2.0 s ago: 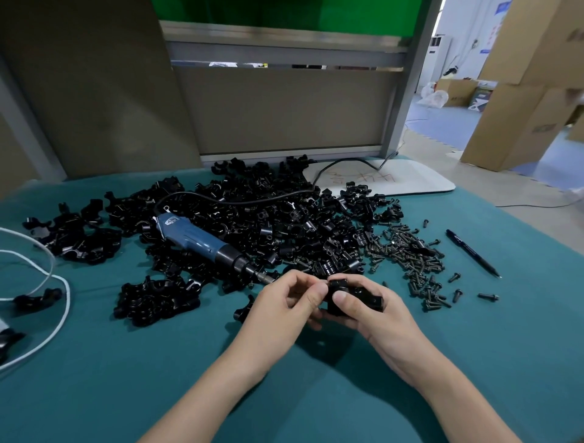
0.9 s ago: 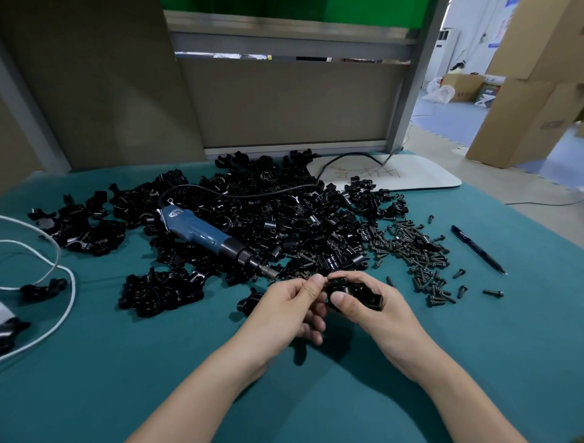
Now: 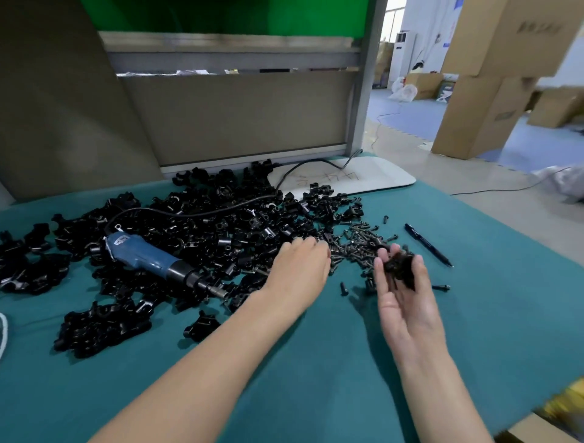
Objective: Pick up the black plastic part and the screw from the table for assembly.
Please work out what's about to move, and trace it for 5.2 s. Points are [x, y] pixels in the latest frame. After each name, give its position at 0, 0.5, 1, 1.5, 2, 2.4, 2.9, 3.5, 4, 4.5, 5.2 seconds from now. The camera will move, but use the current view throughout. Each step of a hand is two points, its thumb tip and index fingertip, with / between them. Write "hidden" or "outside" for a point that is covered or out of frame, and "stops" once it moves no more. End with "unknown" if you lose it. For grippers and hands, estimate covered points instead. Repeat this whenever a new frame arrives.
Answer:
black plastic clamp assembly: [401, 269] [397, 267] [328, 285] [321, 291] stops
left hand: [329, 250]/[324, 250] [342, 252]/[335, 253] [308, 297]/[314, 289] [304, 297]/[307, 292] [313, 303]/[305, 284] [304, 304]/[305, 299] [306, 306]/[305, 308] [303, 298]/[300, 317] [306, 312]/[301, 310] [302, 310]/[300, 318] [303, 307]/[303, 315]
right hand: [413, 254]/[395, 250] [405, 254]/[389, 252] [329, 269]/[312, 268] [319, 273]/[302, 273] [315, 276]/[301, 277] [316, 279]/[303, 279] [315, 279]/[299, 281] [312, 283]/[300, 281] [315, 283]/[299, 283] [311, 287]/[300, 279] [313, 285]/[299, 278]

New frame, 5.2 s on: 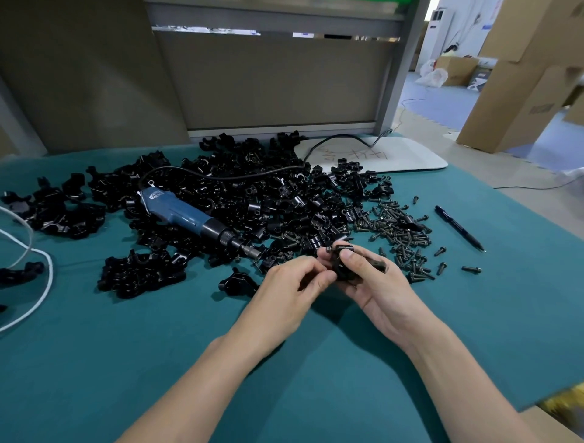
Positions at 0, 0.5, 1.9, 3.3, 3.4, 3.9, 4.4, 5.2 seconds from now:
black plastic clamp assembly: [349, 263] [347, 268] [346, 273] [343, 273] [343, 273] [344, 271] [339, 278] [343, 269]
left hand: [334, 273]/[332, 281] [320, 254]/[321, 248] [316, 249]/[322, 272] [319, 254]/[310, 281] [319, 254]/[315, 278] [317, 259]/[316, 265] [313, 264]/[307, 296] [314, 249]/[305, 280]
right hand: [345, 253]/[328, 247] [337, 254]/[324, 249] [328, 264]/[316, 253] [326, 271]/[317, 259] [327, 270]/[317, 257] [329, 269]/[318, 254] [317, 278]/[307, 264] [327, 270]/[316, 255]

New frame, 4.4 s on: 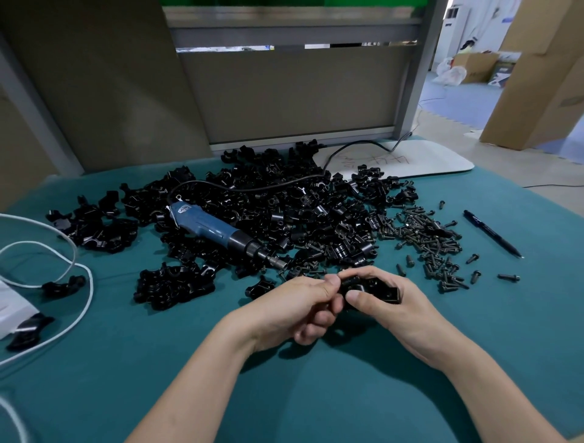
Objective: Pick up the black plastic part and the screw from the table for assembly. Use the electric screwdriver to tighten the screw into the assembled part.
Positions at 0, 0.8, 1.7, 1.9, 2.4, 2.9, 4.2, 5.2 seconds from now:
black plastic clamp assembly: [369, 290] [372, 280] [373, 281] [375, 279] [377, 275] [383, 262] [390, 257] [382, 264]
blue electric screwdriver: [222, 233] [222, 233] [223, 234] [222, 227] [250, 185] [245, 128] [272, 223] [269, 225]
left hand: [340, 275]/[336, 308] [343, 260]/[333, 291] [249, 224]/[202, 230] [242, 216]/[232, 230] [271, 170]/[276, 172] [282, 126]/[260, 118] [270, 195]/[268, 206] [267, 198]/[265, 208]
right hand: [347, 290]/[334, 275] [357, 282]/[343, 266] [362, 287]/[344, 266] [361, 288]/[344, 265] [362, 276]/[349, 262] [365, 255]/[360, 245] [376, 247]/[365, 241] [371, 250]/[352, 249]

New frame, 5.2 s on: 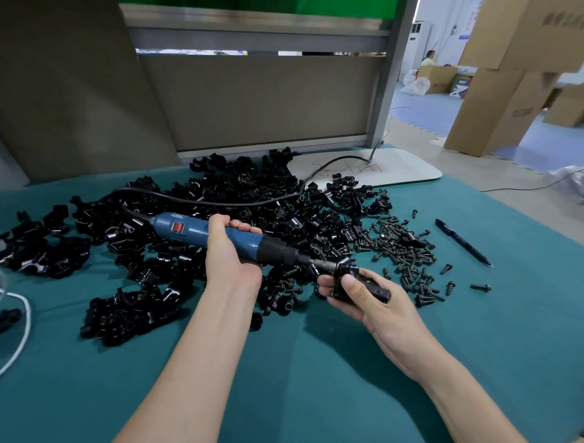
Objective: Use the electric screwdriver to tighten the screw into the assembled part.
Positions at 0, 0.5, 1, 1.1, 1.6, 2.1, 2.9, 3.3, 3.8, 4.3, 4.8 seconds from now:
black plastic clamp assembly: [360, 283] [357, 285] [356, 286] [357, 286] [358, 291] [375, 281] [383, 273] [378, 275] stops
blue electric screwdriver: [239, 243] [239, 247] [239, 248] [240, 249] [246, 243] [245, 229] [259, 241] [255, 243] [259, 240] [261, 243] [263, 243]
left hand: [237, 213]/[234, 224] [237, 218]/[231, 229] [239, 220]/[233, 231] [240, 221]/[233, 233] [243, 215]/[238, 223] [250, 202]/[247, 212] [260, 214]/[261, 226] [254, 215]/[254, 225] [260, 214]/[259, 226] [262, 215]/[261, 228] [265, 216]/[263, 227]
right hand: [348, 270]/[328, 267] [342, 274]/[326, 272] [341, 277]/[324, 273] [341, 276]/[324, 273] [340, 289]/[332, 276] [371, 262]/[354, 262] [383, 256]/[368, 248] [378, 259]/[361, 252] stops

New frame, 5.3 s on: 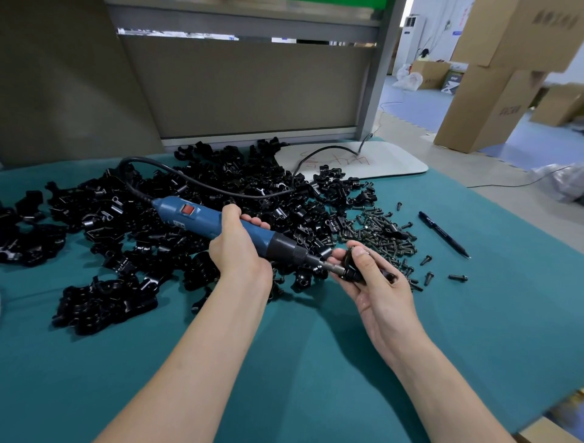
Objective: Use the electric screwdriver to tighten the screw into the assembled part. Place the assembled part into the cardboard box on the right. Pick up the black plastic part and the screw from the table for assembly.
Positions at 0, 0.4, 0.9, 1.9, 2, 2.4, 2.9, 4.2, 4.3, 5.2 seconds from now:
black plastic clamp assembly: [361, 268] [358, 271] [356, 273] outside outside hidden hidden hidden hidden hidden
blue electric screwdriver: [245, 234] [244, 239] [237, 245] [217, 245] stops
black plastic clamp body: hidden hidden hidden hidden hidden hidden hidden [307, 266] [293, 264] [322, 230]
left hand: [248, 209]/[245, 219] [247, 214]/[244, 225] [226, 215]/[224, 225] outside outside [331, 312]/[316, 271] [237, 282]/[213, 259] [141, 237]/[154, 241] [151, 237]/[159, 239] [235, 295]/[237, 269]
right hand: [359, 251]/[346, 244] [355, 254]/[343, 247] [347, 254]/[338, 243] outside outside [375, 298]/[374, 259] [258, 269]/[287, 233] [298, 254]/[291, 237] [280, 253]/[269, 243] [329, 226]/[322, 232]

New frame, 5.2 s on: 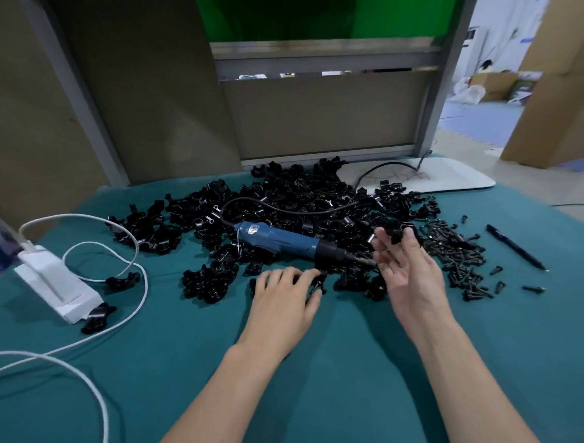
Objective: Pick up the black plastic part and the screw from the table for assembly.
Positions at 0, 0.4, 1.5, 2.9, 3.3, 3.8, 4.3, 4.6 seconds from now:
black plastic clamp body: [396, 232] [417, 242] [356, 272] [368, 267] [357, 279] [356, 275] [360, 271] [361, 269]
small black plastic clamp piece: hidden [282, 274] [302, 261] [320, 257] [336, 275] [338, 272] [341, 269] [341, 268]
left hand: [318, 284]/[317, 265] [304, 273]/[296, 261] [304, 259]/[307, 252] [321, 265]/[322, 246] [328, 283]/[347, 262] [340, 282]/[336, 252] [344, 284]/[340, 256] [345, 283]/[340, 254]
right hand: [402, 229]/[395, 234] [429, 237]/[416, 236] [353, 256]/[332, 262] [368, 252]/[340, 255] [347, 265]/[329, 269] [348, 258]/[329, 261] [350, 263]/[340, 253] [349, 256]/[340, 247]

